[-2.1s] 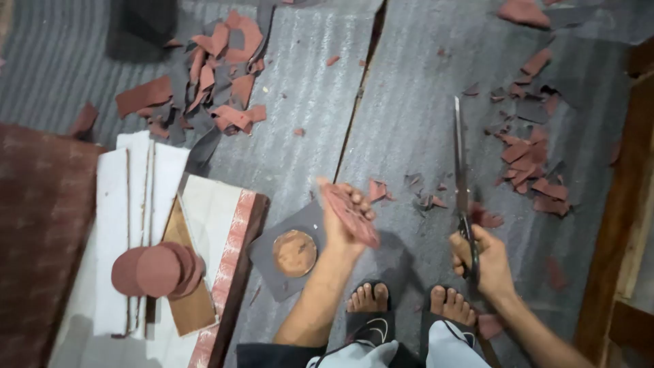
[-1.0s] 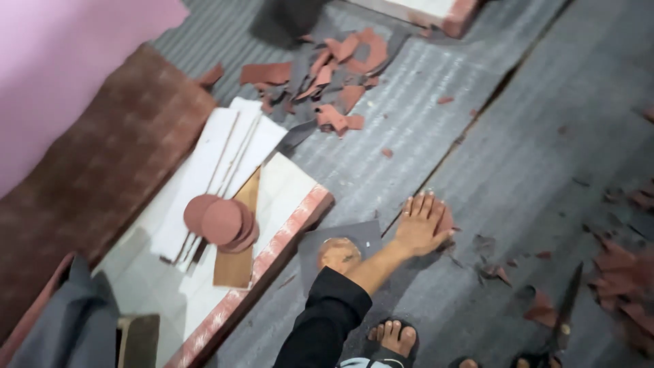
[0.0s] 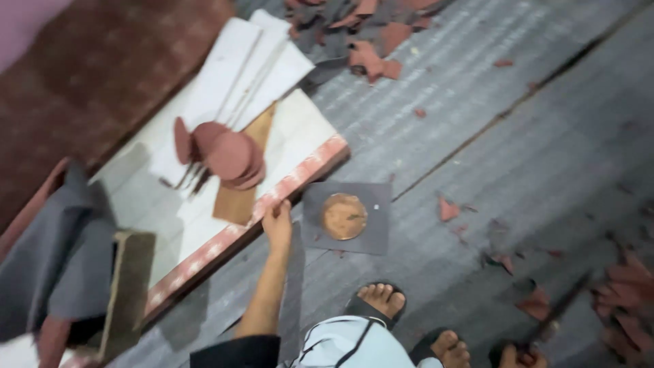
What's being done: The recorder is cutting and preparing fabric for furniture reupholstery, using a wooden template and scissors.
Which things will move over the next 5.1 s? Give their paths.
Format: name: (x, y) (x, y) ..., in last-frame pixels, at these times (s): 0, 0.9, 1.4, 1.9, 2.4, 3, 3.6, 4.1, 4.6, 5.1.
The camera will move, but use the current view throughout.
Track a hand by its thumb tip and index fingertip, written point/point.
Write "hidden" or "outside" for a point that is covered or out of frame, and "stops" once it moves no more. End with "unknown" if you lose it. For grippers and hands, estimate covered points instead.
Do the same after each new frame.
large black-handled scissors: (552, 322) (530, 305) outside hidden hidden hidden hidden hidden hidden outside
bunch of red and grey fabric scraps: (623, 302) (623, 302) (623, 302) (623, 302) (595, 285) (557, 255) (569, 258) (526, 243) (548, 226) (539, 212)
left hand: (281, 201)/(279, 202) (377, 222)/(359, 191) (491, 254)/(489, 192) (577, 289)/(620, 235) (618, 247)/(649, 195) (619, 243)/(632, 189) (629, 238)/(639, 182) (621, 228)/(632, 180) (576, 280)/(610, 211) (568, 260)/(611, 223)
right hand: (516, 341)/(533, 349) (501, 334)/(509, 325) outside outside outside outside outside (598, 282)/outside outside outside

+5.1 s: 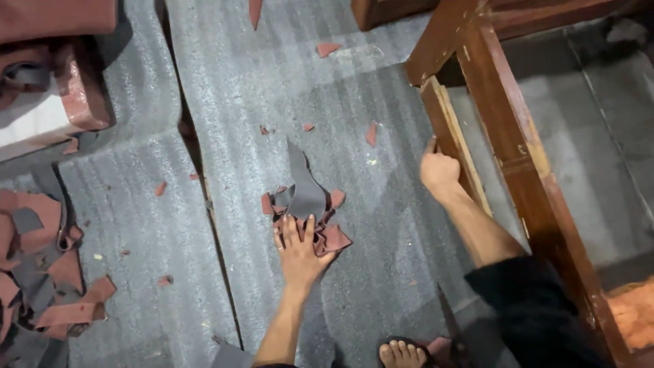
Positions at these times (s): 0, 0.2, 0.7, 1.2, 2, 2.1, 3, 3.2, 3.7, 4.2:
bunch of red and grey fabric scraps: (307, 213) (306, 212) (304, 212) (305, 216) (298, 216) (298, 214) (292, 210) (289, 213) (293, 212) (305, 232)
left hand: (337, 251)/(312, 216) (336, 247)/(311, 214) (333, 245)/(310, 218) (332, 245)/(309, 218) (324, 239)/(304, 221) (324, 239)/(304, 220) (322, 238)/(302, 219) (318, 242)/(300, 220) (321, 244)/(305, 222) (329, 245)/(301, 216)
right hand: (430, 160)/(439, 140) (422, 154)/(422, 155) (357, 153)/(359, 141) (442, 139)/(458, 132) (383, 161)/(390, 130) (342, 169)/(358, 133) (363, 129)/(364, 121) (357, 124)/(360, 124) (261, 139)/(261, 135) (318, 226)/(315, 223)

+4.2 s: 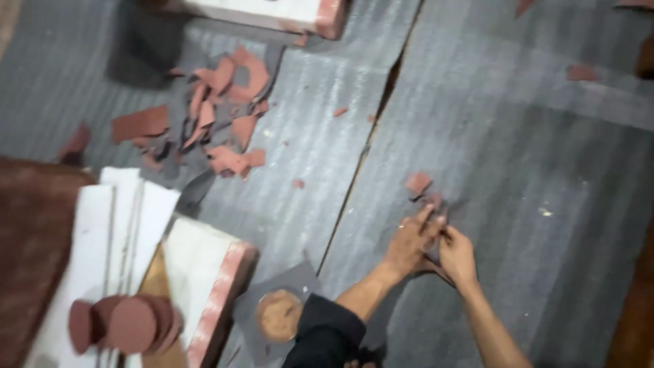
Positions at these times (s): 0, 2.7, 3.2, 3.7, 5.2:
large red fabric piece with grey backing: hidden outside outside hidden (379, 244)
left hand: (442, 259)/(440, 216) outside outside/(433, 344) outside (107, 38)/outside

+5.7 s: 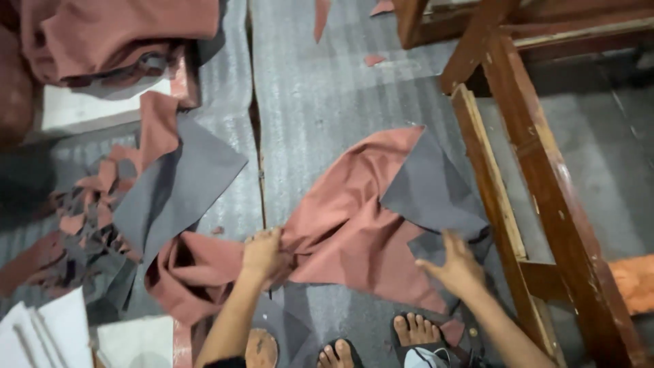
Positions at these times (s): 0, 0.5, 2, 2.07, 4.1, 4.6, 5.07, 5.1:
large red fabric piece with grey backing: (327, 230) (274, 222) (345, 240) (325, 236) stops
stack of white-faced wooden boards: (26, 337) hidden hidden hidden outside outside outside outside
left hand: (294, 263)/(279, 227) (102, 237)/(80, 234) (351, 194)/(332, 162) (362, 218)/(340, 181) outside outside outside outside
right hand: (418, 265)/(447, 227) (449, 200)/(450, 192) (420, 149)/(435, 122) (409, 204)/(408, 176) unknown

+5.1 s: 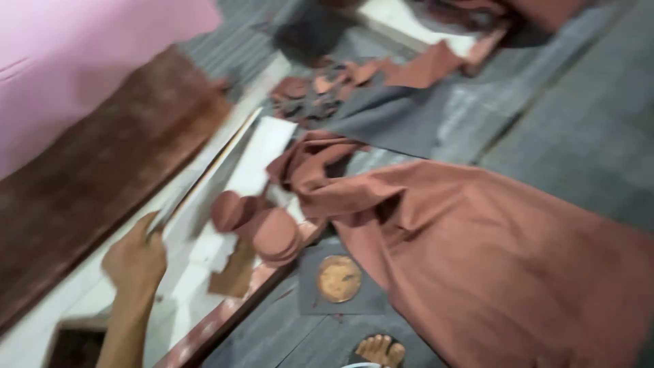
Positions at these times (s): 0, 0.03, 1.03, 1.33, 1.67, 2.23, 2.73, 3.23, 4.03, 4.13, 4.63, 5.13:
rectangular wooden template: (209, 158) (220, 125) (614, 337) (629, 331) (625, 336) (650, 327) (641, 317) (627, 329) (640, 339) (638, 336) (628, 334) outside
stack of white-faced wooden boards: (204, 174) (225, 167) stops
left hand: (160, 230)/(158, 214) (164, 226)/(161, 210) outside/(560, 348) outside/(539, 349) outside/(534, 346) outside/(543, 350) outside/(543, 346) outside/(544, 349) outside/(544, 349) outside/(543, 348) outside/(541, 347) outside/(531, 357)
right hand: outside/(535, 351) outside/(535, 351) outside outside outside outside outside outside outside outside outside outside

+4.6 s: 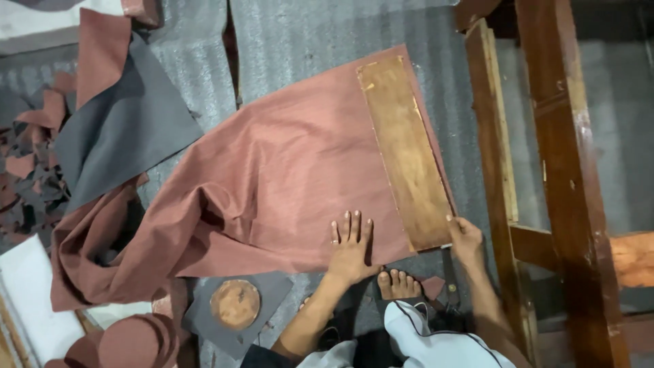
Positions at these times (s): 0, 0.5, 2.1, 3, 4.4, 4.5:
large red fabric piece with grey backing: (276, 184) (276, 184) (287, 234) (163, 259) (258, 269) (258, 272)
rectangular wooden template: (406, 153) (453, 124) (420, 191) stops
left hand: (379, 270)/(368, 219) (363, 262)/(368, 233) (355, 274)/(358, 268) unknown
right hand: (450, 220)/(447, 223) (483, 194)/(482, 197) (308, 108)/(315, 81) (106, 263)/(108, 257) (351, 203)/(352, 195) (372, 231)/(373, 223)

